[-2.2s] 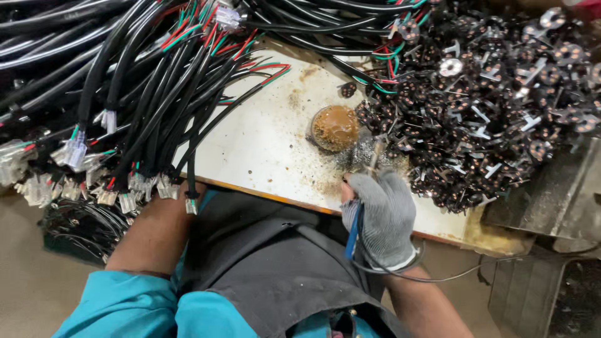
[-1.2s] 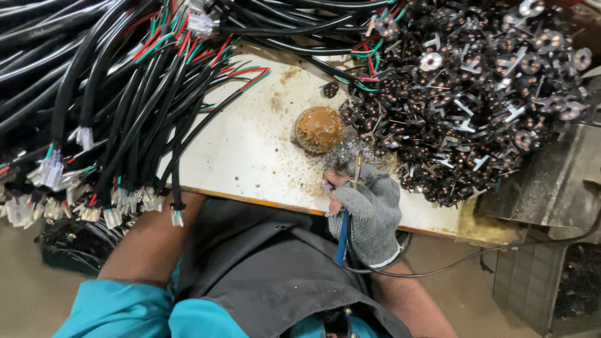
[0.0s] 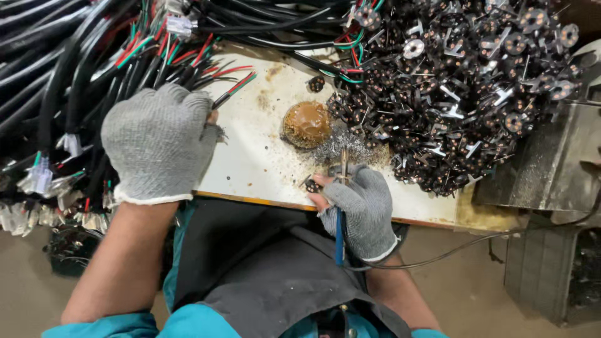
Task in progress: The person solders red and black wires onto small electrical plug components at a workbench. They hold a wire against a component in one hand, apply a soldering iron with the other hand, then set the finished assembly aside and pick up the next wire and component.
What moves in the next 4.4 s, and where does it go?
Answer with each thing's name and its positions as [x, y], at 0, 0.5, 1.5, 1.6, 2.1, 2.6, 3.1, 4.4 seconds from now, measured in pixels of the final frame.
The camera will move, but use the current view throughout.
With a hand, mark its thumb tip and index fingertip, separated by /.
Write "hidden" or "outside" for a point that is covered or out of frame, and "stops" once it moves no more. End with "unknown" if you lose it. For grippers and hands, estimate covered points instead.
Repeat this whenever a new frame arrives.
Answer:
blue-handled soldering iron: [341, 205] [381, 223] [370, 219] [374, 210] [369, 214] [374, 213] [370, 211] [350, 202]
black cable with colored wires: [212, 106] [287, 225] [294, 213] [289, 203] [292, 211] [300, 217] [297, 207] [260, 143]
left hand: [218, 115]/[204, 108] [293, 238]/[289, 225] [307, 222]/[303, 210] [303, 214]/[301, 202] [308, 211]/[295, 207] [307, 217]/[305, 207] [308, 211]/[302, 200] [289, 136]/[274, 133]
right hand: [312, 197]/[321, 181] [326, 219]/[333, 209] [319, 223]/[327, 216] [320, 214]/[329, 206] [315, 222]/[323, 205] [322, 214]/[329, 208] [320, 208]/[325, 205] [315, 195]/[323, 177]

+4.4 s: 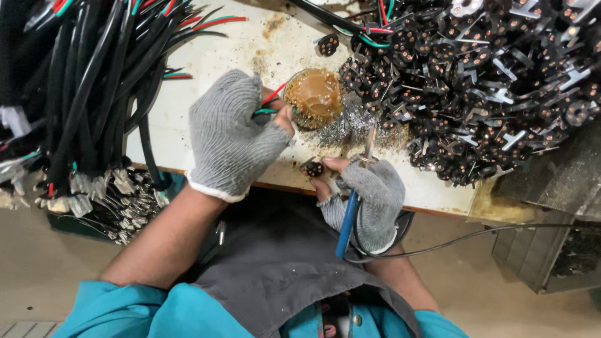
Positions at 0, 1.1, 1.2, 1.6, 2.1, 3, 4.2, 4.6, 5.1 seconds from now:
blue-handled soldering iron: [356, 192] [347, 230] [346, 228] [340, 227] [338, 228] [337, 227] [340, 225] [372, 237] [376, 208]
black cable with colored wires: [257, 110] [296, 180] [295, 179] [298, 178] stops
left hand: [289, 113]/[271, 108] [297, 190]/[292, 179] [295, 189]/[290, 179] [298, 188]/[291, 174] [295, 188]/[294, 168] [297, 186]/[296, 166] [297, 190]/[296, 169] [299, 188]/[294, 169] [298, 186]/[292, 171]
right hand: [317, 180]/[328, 162] [332, 221]/[331, 213] [331, 219]/[332, 205] [329, 223]/[327, 205] [330, 226]/[327, 209] [329, 225]/[325, 215] [325, 212]/[323, 202] [347, 214]/[353, 195] [346, 209]/[362, 177]

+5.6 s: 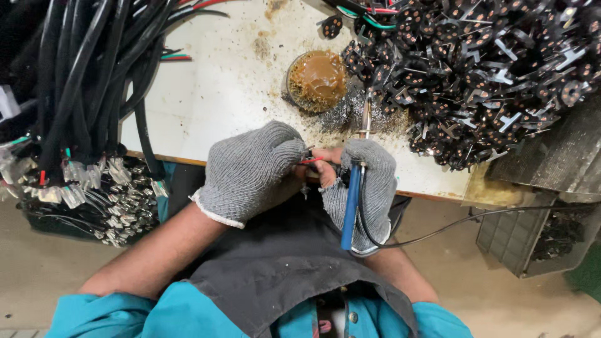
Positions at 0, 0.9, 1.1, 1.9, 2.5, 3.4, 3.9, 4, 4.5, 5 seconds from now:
blue-handled soldering iron: [357, 169] [367, 187] [369, 185] [371, 191] [370, 185] [366, 186] [376, 171] [374, 176] [371, 176] [366, 199]
black cable with colored wires: [300, 162] [299, 172] [301, 175] [302, 178] [291, 177] [296, 175] [252, 83] [254, 85] [256, 86] [275, 169]
small round black plug component: [308, 155] [312, 168] [314, 170] [321, 167] [309, 153] [301, 150] [268, 57] [269, 57] [269, 57] [308, 162]
left hand: [299, 177]/[296, 156] [300, 180]/[297, 169] [299, 183]/[296, 172] [291, 186]/[305, 175] [305, 190]/[298, 180] [304, 194]/[298, 185] [279, 89]/[266, 86] [282, 93]/[269, 87] [285, 89]/[270, 88] [296, 184]/[288, 178]
right hand: [320, 166]/[323, 154] [318, 175]/[323, 172] [317, 178]/[324, 172] [320, 188]/[326, 181] [316, 182]/[324, 179] [316, 185]/[357, 164] [336, 153]/[346, 149] [336, 155]/[343, 151] [333, 155]/[343, 154] [312, 184]/[335, 161]

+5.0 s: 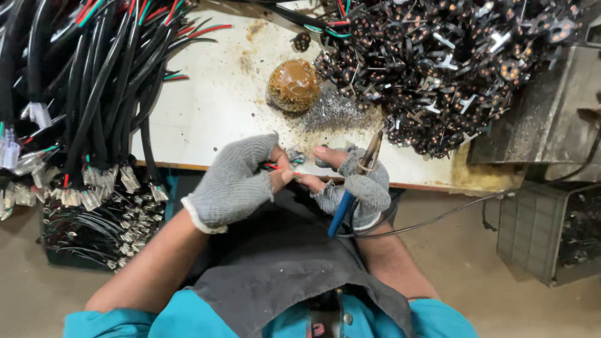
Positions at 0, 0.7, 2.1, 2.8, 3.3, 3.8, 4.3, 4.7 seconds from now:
blue-handled soldering iron: [352, 188] [344, 170] [339, 204] [334, 207] stops
black cable with colored wires: [267, 166] [285, 158] [297, 152] stops
small round black plug component: [296, 158] [303, 152] [303, 148] stops
left hand: [286, 178]/[279, 174] [293, 165]/[286, 158] [300, 156]/[286, 155] [297, 162]/[287, 156] [298, 161]/[287, 156] [298, 162]/[288, 155] [303, 155]/[288, 156] [300, 159]/[289, 156]
right hand: [303, 179]/[320, 155] [318, 157]/[314, 135] [318, 194]/[323, 185] [326, 201]/[320, 188] stops

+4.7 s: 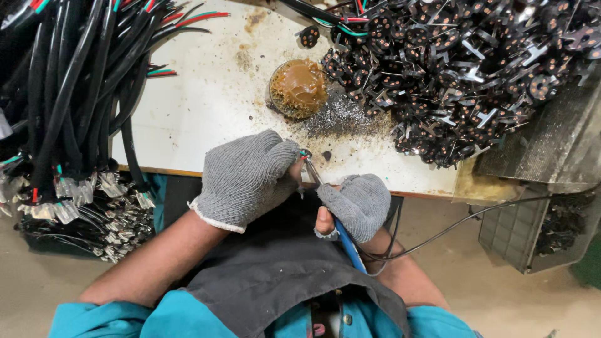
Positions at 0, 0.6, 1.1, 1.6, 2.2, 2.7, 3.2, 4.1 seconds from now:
blue-handled soldering iron: [334, 216] [355, 180] [354, 179] [349, 171] [400, 134] [398, 140] [347, 176] [343, 180]
black cable with colored wires: [300, 157] [298, 157] [299, 156] [298, 155] [297, 156] [298, 156] [299, 157] [279, 164]
small round black plug component: hidden hidden hidden hidden [369, 111] [368, 114] [319, 154] [321, 143]
left hand: [300, 167]/[287, 164] [297, 162]/[285, 162] [297, 162]/[286, 161] [298, 162]/[284, 161] [299, 162]/[285, 162] [298, 161]/[285, 162] [296, 162]/[288, 158] [279, 180]/[282, 155]
right hand: [320, 208]/[321, 193] [329, 164]/[334, 162] [315, 169]/[328, 162] [313, 165]/[333, 155] [367, 113]/[398, 108] [361, 119]/[379, 115] [324, 155]/[330, 149] [319, 154]/[322, 151]

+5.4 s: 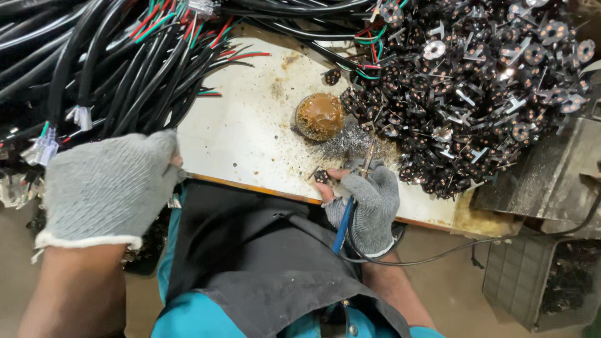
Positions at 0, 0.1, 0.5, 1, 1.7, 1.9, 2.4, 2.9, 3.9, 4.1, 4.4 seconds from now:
blue-handled soldering iron: [353, 195] [353, 196] [352, 198] [351, 197] [381, 229] [367, 230] [362, 262] [376, 227] [375, 195] [367, 198] [362, 198]
black cable with colored wires: [173, 127] [178, 120] [182, 146] [190, 133] [297, 228] [307, 238] [307, 225] [293, 221] [266, 135] [270, 124] [268, 123]
left hand: [174, 159]/[162, 156] [182, 160]/[166, 149] [190, 182]/[179, 133] [185, 157]/[179, 118] [259, 257]/[291, 220] [309, 255]/[310, 223] [313, 237]/[317, 217] [316, 234]/[310, 223] [292, 143]/[278, 139] [296, 131]/[284, 128] [297, 131]/[284, 125]
right hand: [316, 184]/[334, 176] [316, 186]/[334, 176] [314, 187]/[334, 177] [314, 191]/[335, 178] [328, 225]/[333, 218] [319, 239]/[326, 229] [324, 244]/[333, 238] [324, 228]/[333, 222] [339, 182]/[367, 185] [337, 181]/[346, 178] [333, 178]/[342, 176]

